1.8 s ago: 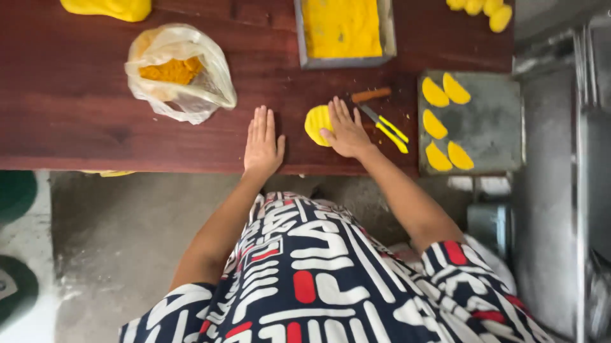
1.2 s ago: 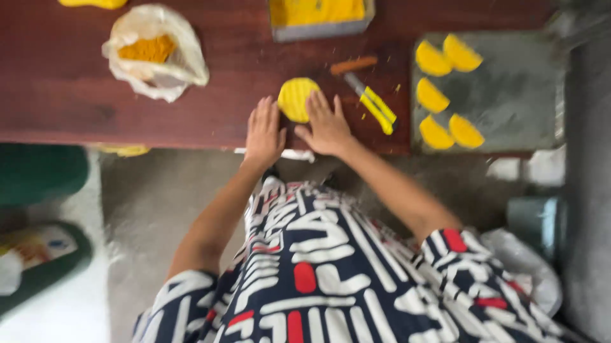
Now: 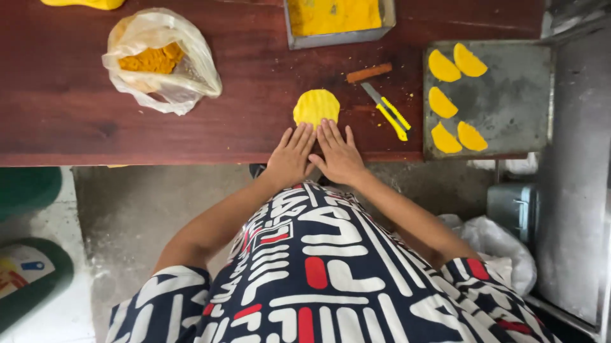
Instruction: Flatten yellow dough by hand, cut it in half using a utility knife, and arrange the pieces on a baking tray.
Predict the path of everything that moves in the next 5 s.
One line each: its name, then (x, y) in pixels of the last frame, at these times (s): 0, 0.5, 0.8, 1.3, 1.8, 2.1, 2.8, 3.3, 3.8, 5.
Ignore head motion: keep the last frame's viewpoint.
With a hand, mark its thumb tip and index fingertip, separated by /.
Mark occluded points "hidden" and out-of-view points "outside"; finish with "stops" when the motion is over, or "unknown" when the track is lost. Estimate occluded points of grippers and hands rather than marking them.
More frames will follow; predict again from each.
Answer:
yellow utility knife: (387, 111) (387, 111) (387, 111) (387, 111) (372, 102) (369, 104) (325, 115) (358, 153) (385, 122) (385, 122)
yellow dough piece: (316, 111) (314, 116) (306, 109) (304, 100) (311, 109) (316, 111) (323, 116) (326, 121) (321, 124) outside
yellow dough half: hidden hidden hidden hidden hidden hidden hidden (308, 118) (310, 130) (231, 99)
left hand: (313, 162)/(312, 130) (324, 162)/(318, 129) (338, 144)/(328, 111) (311, 101)/(307, 72) (310, 126)/(297, 92) (323, 150)/(316, 117) (310, 144)/(309, 117) (305, 119)/(301, 97) (308, 123)/(305, 116) (237, 109)/(233, 102)
right hand: (310, 157)/(320, 125) (322, 141)/(327, 113) (361, 115)/(372, 94) (368, 122)/(380, 101) (374, 117)/(382, 98) (360, 123)/(372, 102) (316, 142)/(329, 109) (353, 159)/(365, 145) (327, 116)/(331, 99) outside

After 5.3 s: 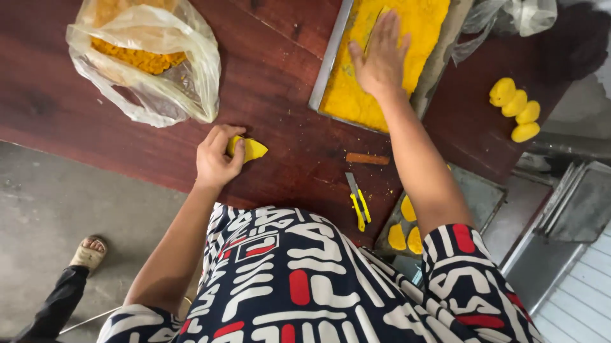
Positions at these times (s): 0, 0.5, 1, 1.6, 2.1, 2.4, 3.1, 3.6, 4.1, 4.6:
yellow dough piece: (376, 27) (402, 33) (395, 87) (394, 223) (412, 211) (405, 202) (429, 207) stops
yellow dough half: (248, 149) (246, 154) (268, 173) (365, 210) (365, 210) (365, 210) (244, 138) (355, 224) (426, 113) hidden
left hand: (241, 139)/(242, 131) (239, 135)/(234, 117) (254, 150)/(245, 131) (411, 223)/(408, 218) (442, 217)/(436, 208) (434, 207)/(430, 200) (221, 119)/(204, 117) (325, 177)/(321, 147) (254, 163)/(251, 148) (261, 161)/(258, 149)
right hand: (352, 45)/(391, 11) (437, 33)/(405, 12) (445, 107)/(400, 84) (453, 247)/(424, 227) (448, 233)/(439, 224) (433, 226)/(433, 222) (417, 216)/(424, 205) (348, 193)/(339, 174) (396, 88)/(406, 68) (347, 79)/(385, 44)

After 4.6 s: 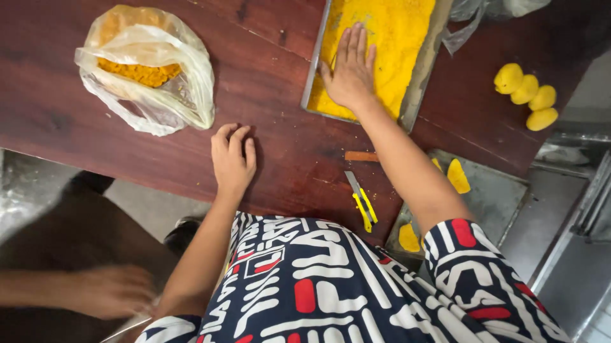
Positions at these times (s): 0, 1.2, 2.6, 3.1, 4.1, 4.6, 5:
yellow dough half: hidden (371, 85) (466, 276) (473, 255) (485, 247) stops
yellow dough piece: hidden hidden hidden hidden hidden (540, 126) (523, 117)
left hand: (250, 139)/(246, 128) (258, 142)/(257, 131) (452, 255)/(447, 249) (465, 239)/(456, 235) (332, 181)/(332, 164) (319, 167)/(320, 153) (303, 169)/(307, 155)
right hand: (322, 62)/(351, 26) (415, 61)/(379, 46) (465, 278)/(458, 266) (467, 253)/(468, 252) (445, 243)/(462, 238) (516, 143)/(530, 134) (522, 110)/(536, 100)

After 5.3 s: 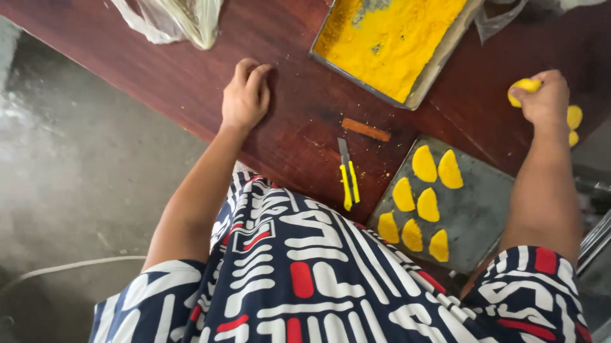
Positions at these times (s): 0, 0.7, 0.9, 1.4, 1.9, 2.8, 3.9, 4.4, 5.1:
yellow utility knife: (347, 174) (347, 174) (347, 174) (347, 174) (347, 174) (347, 174) (347, 174) (347, 174) (388, 140)
yellow dough piece: (523, 91) (324, 123) (312, 129) (315, 126) (317, 121) (340, 109) (327, 112) (321, 99) (333, 101)
left hand: (263, 83)/(267, 69) (249, 70)/(251, 55) (248, 72)/(250, 56) (246, 71)/(246, 55) (256, 90)/(262, 72) (305, 142)/(325, 119) (307, 141)/(321, 113) (302, 119)/(313, 89) (351, 141)/(360, 105)
right hand: (510, 95)/(527, 90) (329, 93)/(337, 76) (315, 83)/(340, 66) (325, 72)/(347, 66) (343, 78)/(354, 74) (308, 140)/(335, 119) (310, 147)/(333, 121) (315, 123)/(337, 99) (382, 157)/(398, 147)

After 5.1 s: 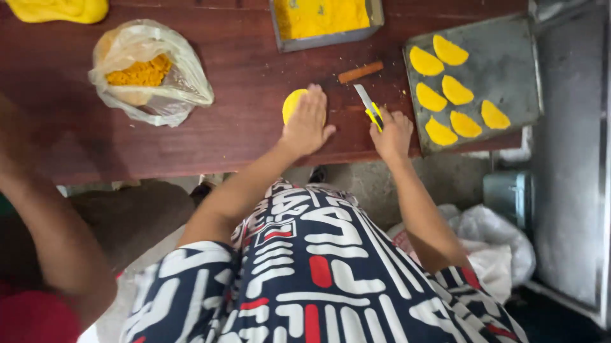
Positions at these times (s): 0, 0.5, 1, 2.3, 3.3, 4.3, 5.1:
yellow utility knife: (370, 109) (388, 105) hidden (379, 115) (385, 115) stops
yellow dough piece: (299, 108) (311, 103) (326, 120) (332, 124) (363, 81) hidden (386, 14)
yellow dough half: hidden hidden hidden (308, 128) (287, 123) (294, 127) (288, 125)
left hand: (335, 132)/(323, 96) (342, 147)/(335, 111) (317, 142)/(314, 113) (315, 114)/(311, 100) (271, 102)/(266, 100) (268, 106)/(263, 100) (296, 112)/(285, 95)
right hand: (374, 126)/(382, 109) (378, 120)/(389, 102) (339, 152)/(349, 119) (377, 119)/(383, 112) (375, 67)/(374, 56) outside outside

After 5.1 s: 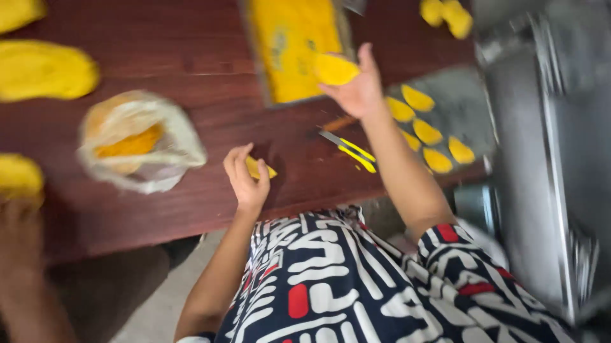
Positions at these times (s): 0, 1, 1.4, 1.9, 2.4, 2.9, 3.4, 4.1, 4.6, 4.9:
yellow dough half: (461, 151) (461, 151) (461, 151) (463, 181) (458, 178) (447, 171) stops
yellow dough piece: (336, 70) (479, 168) (481, 170) (489, 168) (489, 168) (470, 166) (463, 160) stops
yellow dough half: (261, 169) (163, 166) (163, 166) (163, 166) (163, 166) (163, 166) (163, 166) (200, 149) (276, 143) (295, 91)
left hand: (263, 160)/(251, 145) (471, 154)/(464, 150) (471, 159)/(465, 154) (456, 175)/(453, 167) (451, 166)/(449, 159) (463, 156)/(459, 153) (449, 144)/(450, 130) (195, 145)/(180, 146) (266, 146)/(251, 123) (196, 186)/(175, 174)
right hand: (370, 48)/(331, 56) (497, 168)/(478, 165) (488, 174)/(490, 173) (471, 188)/(477, 189) (472, 186)/(477, 187) (476, 171)/(481, 172) (479, 167)/(485, 164) (350, 169)/(350, 157) (293, 162)/(276, 143) (291, 97)/(282, 82)

